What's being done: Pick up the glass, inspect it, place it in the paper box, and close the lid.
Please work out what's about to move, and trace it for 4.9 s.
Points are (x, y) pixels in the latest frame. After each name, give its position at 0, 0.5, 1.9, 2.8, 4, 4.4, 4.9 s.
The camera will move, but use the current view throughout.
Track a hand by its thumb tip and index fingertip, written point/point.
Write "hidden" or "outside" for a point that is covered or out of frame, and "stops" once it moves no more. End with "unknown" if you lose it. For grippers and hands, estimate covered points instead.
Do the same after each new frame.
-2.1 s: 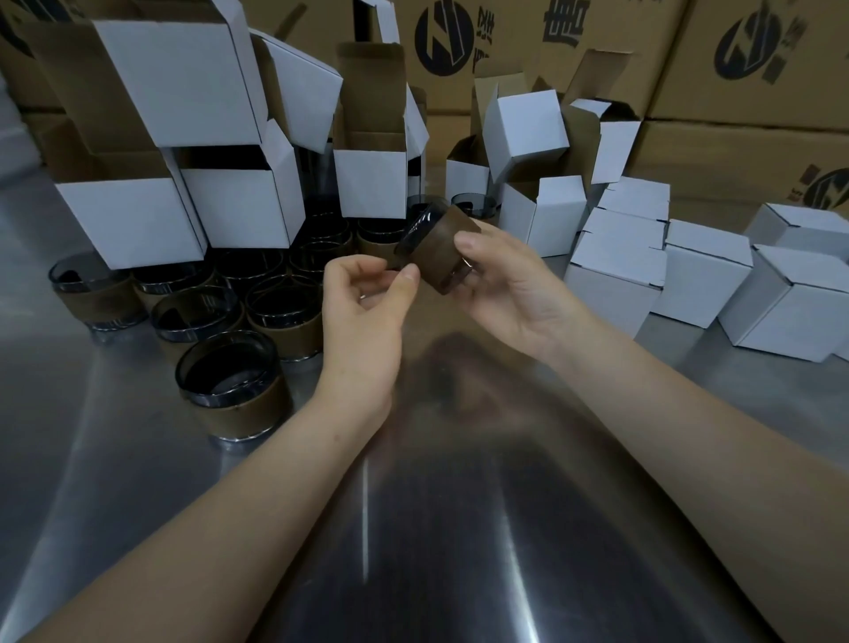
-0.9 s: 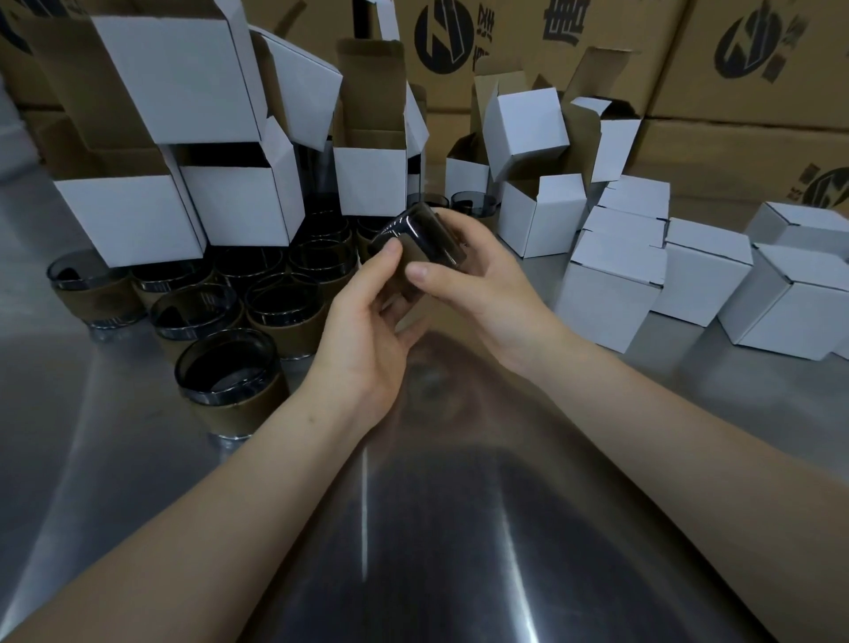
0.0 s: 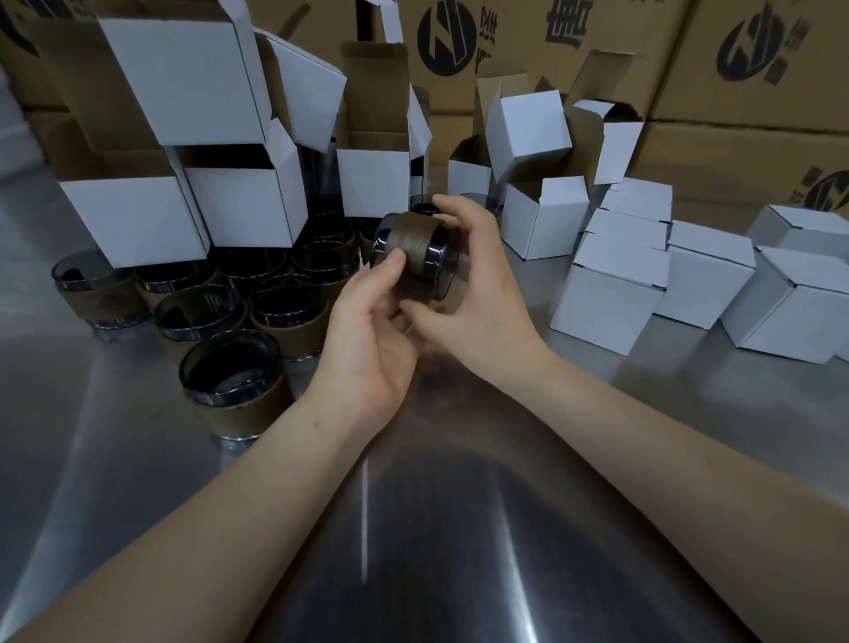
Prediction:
dark glass with brown sleeve: (417, 253) (398, 263) (509, 244) (493, 292) (461, 231) (453, 254) (457, 291)
small white paper box: (545, 217) (545, 217) (562, 225) (451, 267) (461, 310) (454, 312) (468, 312)
left hand: (404, 260)/(415, 246) (424, 267)/(394, 244) (422, 310)/(432, 280) (451, 324)/(403, 221) (482, 331)/(413, 227) (478, 327)/(406, 223) (482, 335)/(437, 223)
right hand: (404, 301)/(434, 207) (423, 257)/(394, 262) (470, 241)/(514, 215) (473, 298)/(466, 268) (450, 248)/(449, 191) (443, 279)/(440, 212) (448, 299)/(467, 291)

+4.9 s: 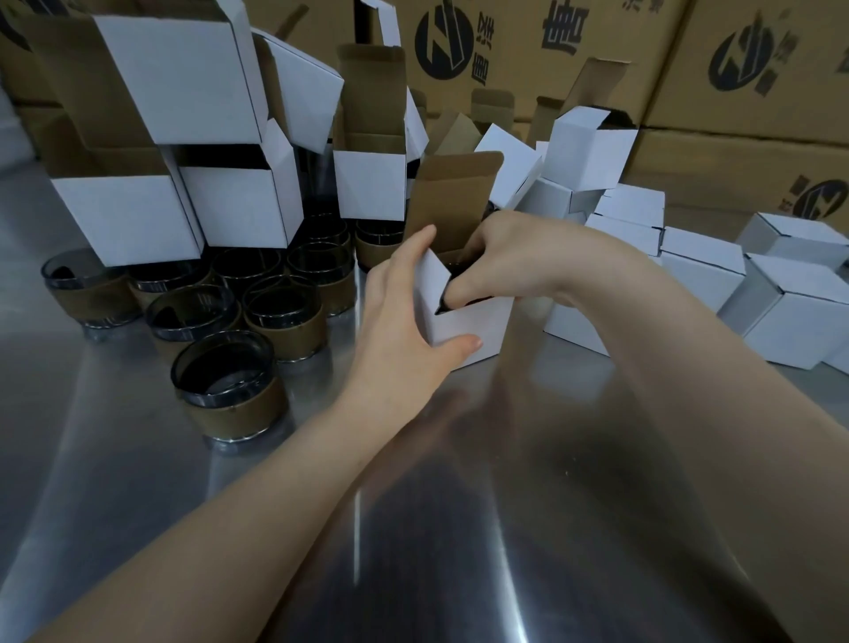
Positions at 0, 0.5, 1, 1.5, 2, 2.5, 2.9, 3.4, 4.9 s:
small white paper box: (463, 316) (464, 318) (453, 325) (439, 320) (450, 317) (457, 313) (455, 311) (452, 311) (463, 283)
left hand: (476, 338)/(433, 226) (479, 330)/(439, 228) (417, 287)/(414, 253) (411, 268)/(410, 241) (433, 290)/(449, 249) (426, 279)/(450, 252) (426, 282)/(448, 253) (426, 283)/(449, 257) (411, 295)/(425, 262)
right hand: (443, 302)/(462, 295) (438, 299)/(450, 255) (464, 264)/(463, 246) (464, 209)/(448, 234) (458, 281)/(441, 259) (461, 276)/(449, 256) (457, 274)/(449, 261) (455, 279)/(452, 266) (452, 284)/(452, 238)

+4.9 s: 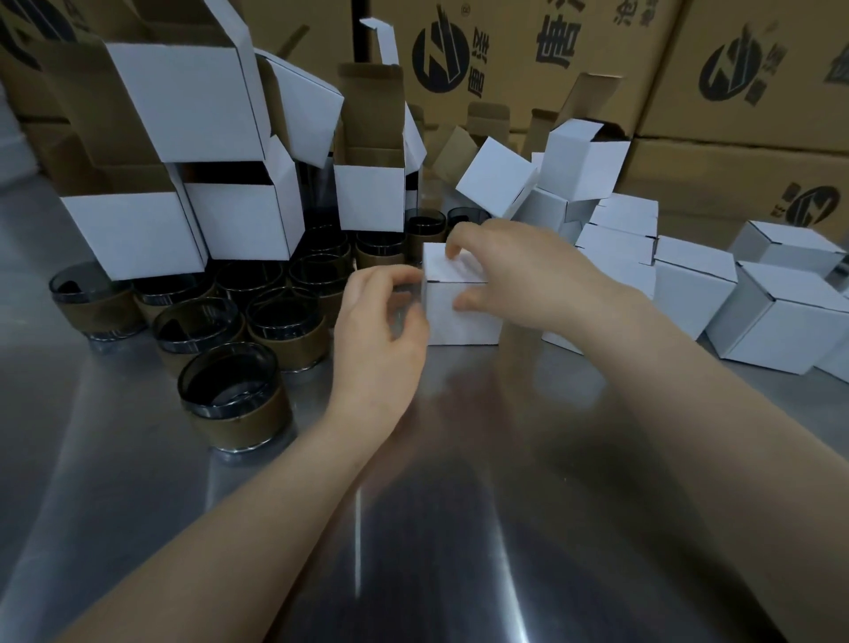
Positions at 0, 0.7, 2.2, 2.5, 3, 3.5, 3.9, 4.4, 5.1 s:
small white paper box: (462, 297) (530, 269) (559, 250) stops
small white paper box: (495, 178) (495, 178) (495, 178) (486, 174) (460, 204) (448, 265) (473, 252) stops
dark glass with brown sleeve: (321, 285) (321, 285) (321, 285) (321, 285) (321, 285) (321, 285) (321, 285) (337, 294) (403, 273)
left hand: (411, 305)/(424, 273) (415, 333)/(448, 330) (447, 342)/(470, 349) (445, 344)/(469, 348) (449, 345)/(470, 349) (451, 346)/(471, 358) (424, 329)/(427, 345) (399, 325)/(399, 343) (429, 324)/(368, 256)
right hand: (450, 294)/(451, 249) (551, 258)/(547, 252) (481, 214)/(497, 143) (501, 208)/(493, 145) (449, 223)/(504, 177) (430, 302)/(479, 249) (388, 262)/(362, 247) (343, 297)/(351, 284) (415, 290)/(426, 280)

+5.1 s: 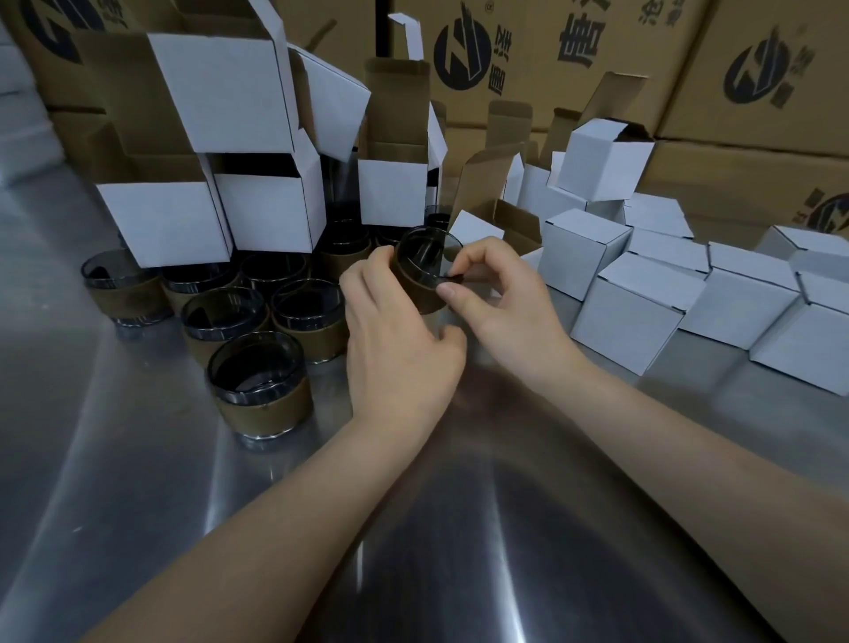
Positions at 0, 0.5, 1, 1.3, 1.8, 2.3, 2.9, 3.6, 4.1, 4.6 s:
dark glass with brown sleeve: (427, 268) (421, 280) (437, 273) (440, 280) (461, 275) (449, 269) (451, 261) (447, 261) (447, 254) (443, 250)
left hand: (450, 320)/(392, 250) (441, 310)/(403, 249) (452, 321)/(403, 256) (462, 317)/(422, 252) (475, 316)/(438, 243) (462, 288)/(420, 240) (412, 267)/(457, 268) (406, 259)/(448, 256) (432, 269)/(398, 227) (418, 289)/(426, 253)
right hand: (438, 285)/(450, 275) (432, 309)/(441, 234) (449, 327)/(456, 262) (433, 326)/(442, 258) (439, 314)/(489, 253) (434, 306)/(462, 238) (433, 301)/(487, 211) (449, 301)/(467, 222) (490, 257)/(482, 224) (461, 268)/(475, 228)

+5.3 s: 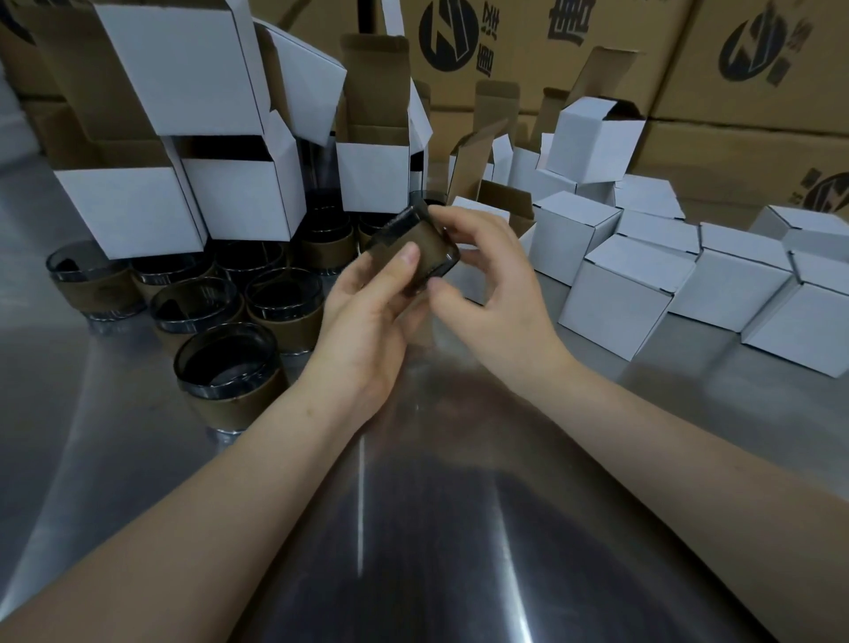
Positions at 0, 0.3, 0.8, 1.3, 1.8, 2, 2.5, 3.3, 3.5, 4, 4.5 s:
small white paper box: (488, 237) (488, 237) (488, 237) (485, 250) (456, 255) (451, 261) (440, 296) (445, 304) stops
dark glass with brown sleeve: (415, 249) (417, 242) (427, 264) (538, 162) (467, 195) (454, 202) (431, 198) (443, 242) (443, 252) hidden hidden
left hand: (413, 254)/(413, 242) (389, 249)/(416, 244) (385, 240)/(447, 247) (410, 269)/(418, 267) (445, 299)/(420, 241) (445, 299)/(411, 231) (461, 297)/(404, 216) (471, 311)/(394, 251) (469, 315)/(396, 244) (476, 307)/(416, 219) (418, 257)/(421, 226)
right hand: (431, 277)/(428, 217) (450, 237)/(452, 200) (450, 264)/(421, 213) (550, 138)/(535, 148) (460, 164)/(462, 179) (444, 167)/(452, 182) (432, 153)/(431, 179) (421, 264)/(433, 210) (432, 271)/(449, 250) (442, 288)/(444, 267) (464, 245)/(447, 227)

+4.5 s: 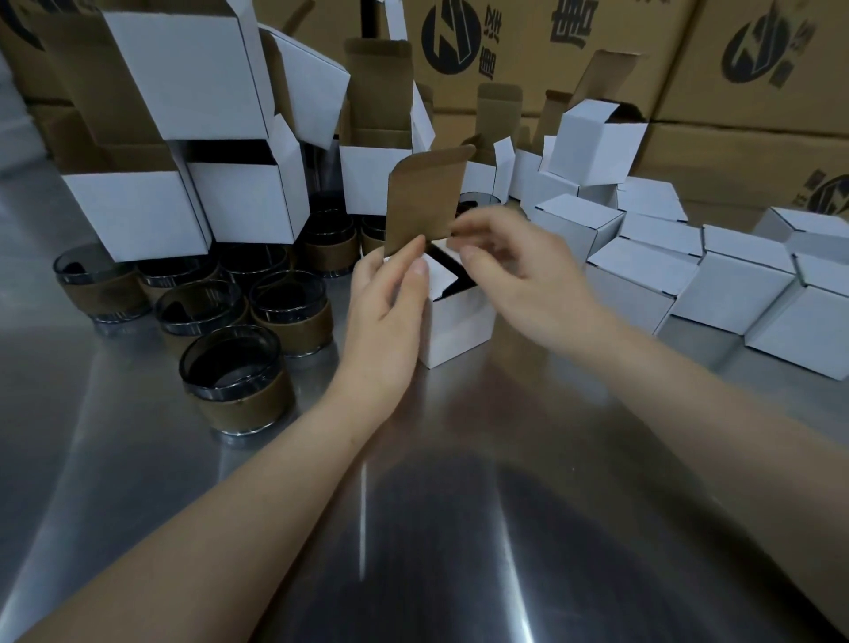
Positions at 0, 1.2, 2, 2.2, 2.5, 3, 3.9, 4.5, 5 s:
small white paper box: (448, 310) (451, 315) (446, 309) (446, 309) (446, 310) (441, 305) (515, 266) (536, 259) (536, 259)
left hand: (421, 260)/(424, 230) (447, 278)/(453, 249) (442, 287)/(458, 271) (437, 286)/(460, 276) (432, 281)/(457, 254) (432, 279)/(428, 227) (423, 310)/(453, 302) (421, 315)/(453, 308) (405, 305)/(424, 291)
right hand: (467, 248)/(449, 230) (479, 263)/(480, 243) (474, 275)/(469, 261) (480, 277)/(467, 266) (473, 298)/(475, 287) (456, 306)/(468, 286) (511, 269)/(545, 240) (550, 259)/(544, 214) (391, 253)/(394, 227)

